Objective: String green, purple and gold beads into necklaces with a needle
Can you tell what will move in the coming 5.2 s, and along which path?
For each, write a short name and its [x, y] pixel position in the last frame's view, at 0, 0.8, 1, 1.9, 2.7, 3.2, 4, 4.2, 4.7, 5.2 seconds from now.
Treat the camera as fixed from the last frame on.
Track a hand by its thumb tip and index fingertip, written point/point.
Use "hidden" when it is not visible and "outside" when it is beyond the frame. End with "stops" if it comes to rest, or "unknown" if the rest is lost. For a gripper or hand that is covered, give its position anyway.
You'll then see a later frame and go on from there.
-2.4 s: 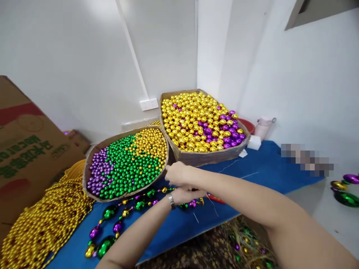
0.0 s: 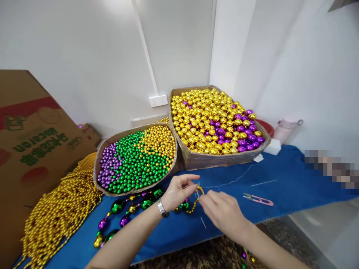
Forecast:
green, purple and gold bead necklace: [145, 206] [147, 205] [146, 204] [147, 205] [160, 198] [145, 194] [154, 217] [157, 216] [162, 219] [162, 224]
left hand: [198, 186]/[201, 179] [196, 191]/[202, 183] [185, 189]/[187, 190] [184, 189]/[183, 198] [180, 156]/[181, 165] [135, 119]/[141, 134] [190, 180]/[192, 184] [187, 175]/[188, 182] [187, 183]/[184, 190] [184, 179]/[185, 185]
right hand: [204, 199]/[203, 203] [198, 192]/[201, 201] [205, 192]/[208, 200] [211, 174]/[213, 182] [192, 168]/[199, 173] [168, 129]/[187, 140] [191, 187]/[191, 197] [191, 189]/[190, 192] [188, 181]/[184, 171] [191, 210]/[185, 202]

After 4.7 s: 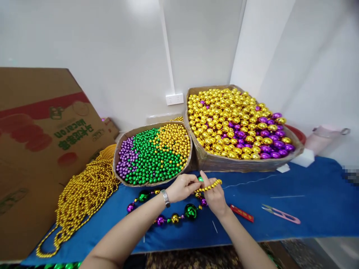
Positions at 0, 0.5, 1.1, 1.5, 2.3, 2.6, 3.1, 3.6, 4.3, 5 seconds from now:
left hand: [203, 184]/[199, 190] [201, 180]/[200, 186] [199, 188]/[200, 194] [197, 186]/[199, 187] [195, 187]/[197, 192] [198, 191]/[202, 187] [180, 178]/[181, 186] [181, 181]/[186, 188] [194, 179]/[197, 184] [198, 183]/[198, 190]
right hand: [202, 182]/[199, 172] [205, 212]/[199, 202] [211, 182]/[210, 185] [205, 184]/[204, 186] [200, 183]/[200, 186] [202, 185]/[202, 191] [222, 176]/[220, 184] [220, 185]/[220, 192] [200, 186]/[196, 183] [193, 188]/[194, 195]

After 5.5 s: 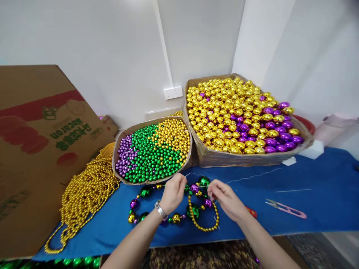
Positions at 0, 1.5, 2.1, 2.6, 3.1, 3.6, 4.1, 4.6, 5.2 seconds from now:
green, purple and gold bead necklace: [176, 217] [178, 214] [183, 200] [177, 201] stops
pink thread snips: [287, 209] [287, 209] [287, 209] [256, 198] [230, 195] [262, 197] [279, 205] stops
red lighter: [251, 212] [251, 212] [251, 212] [251, 212] [251, 212] [251, 212] [241, 198] [233, 190] [235, 193]
left hand: [186, 179]/[187, 185] [214, 190]/[219, 190] [221, 197]/[229, 194] [223, 199]/[228, 187] [224, 202]/[230, 187] [221, 199]/[223, 177] [221, 199]/[222, 175] [223, 204]/[224, 176] [224, 204]/[225, 176]
right hand: [211, 184]/[211, 191] [216, 175]/[215, 185] [257, 180]/[252, 179] [265, 201]/[254, 196] [231, 197]/[225, 199] [263, 197]/[258, 192] [245, 203]/[236, 197] [227, 187]/[234, 197] [226, 189]/[230, 196]

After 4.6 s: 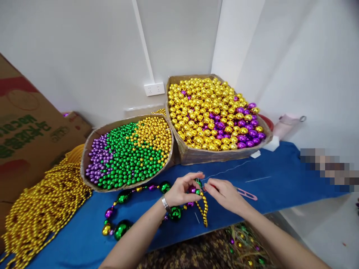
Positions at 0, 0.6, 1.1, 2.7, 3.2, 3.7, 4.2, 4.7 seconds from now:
green, purple and gold bead necklace: [157, 205] [157, 205] [157, 206] hidden outside hidden hidden hidden
red lighter: [210, 187] [212, 189] [223, 189] [228, 194] stops
needle: hidden hidden hidden hidden hidden hidden [204, 195] [186, 206]
white thread offcut: hidden hidden hidden hidden hidden [199, 190] [212, 180] [266, 220]
right hand: [206, 184]/[212, 193] [205, 186]/[208, 192] [219, 188]/[219, 189] unknown

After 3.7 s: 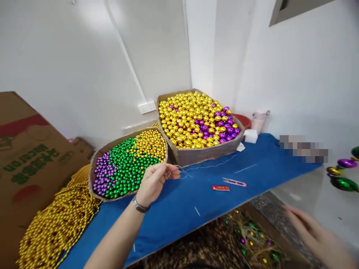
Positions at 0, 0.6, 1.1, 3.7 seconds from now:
needle: hidden [195, 183] [186, 201] hidden
white thread offcut: [184, 173] [200, 170] [258, 203] hidden
left hand: [167, 164]/[176, 168] [195, 188]/[198, 175] [179, 198]/[182, 205] [5, 246]/[18, 244]

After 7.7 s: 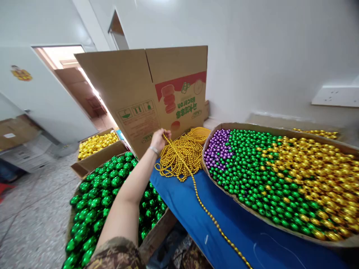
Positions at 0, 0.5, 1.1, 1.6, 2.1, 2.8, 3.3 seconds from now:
long strand of small gold beads: [196, 191] [174, 139] [244, 223] [279, 249] outside [264, 244] [259, 239]
left hand: [169, 127]/[170, 135] [128, 21]/[131, 32] [217, 166]/[207, 168] unknown

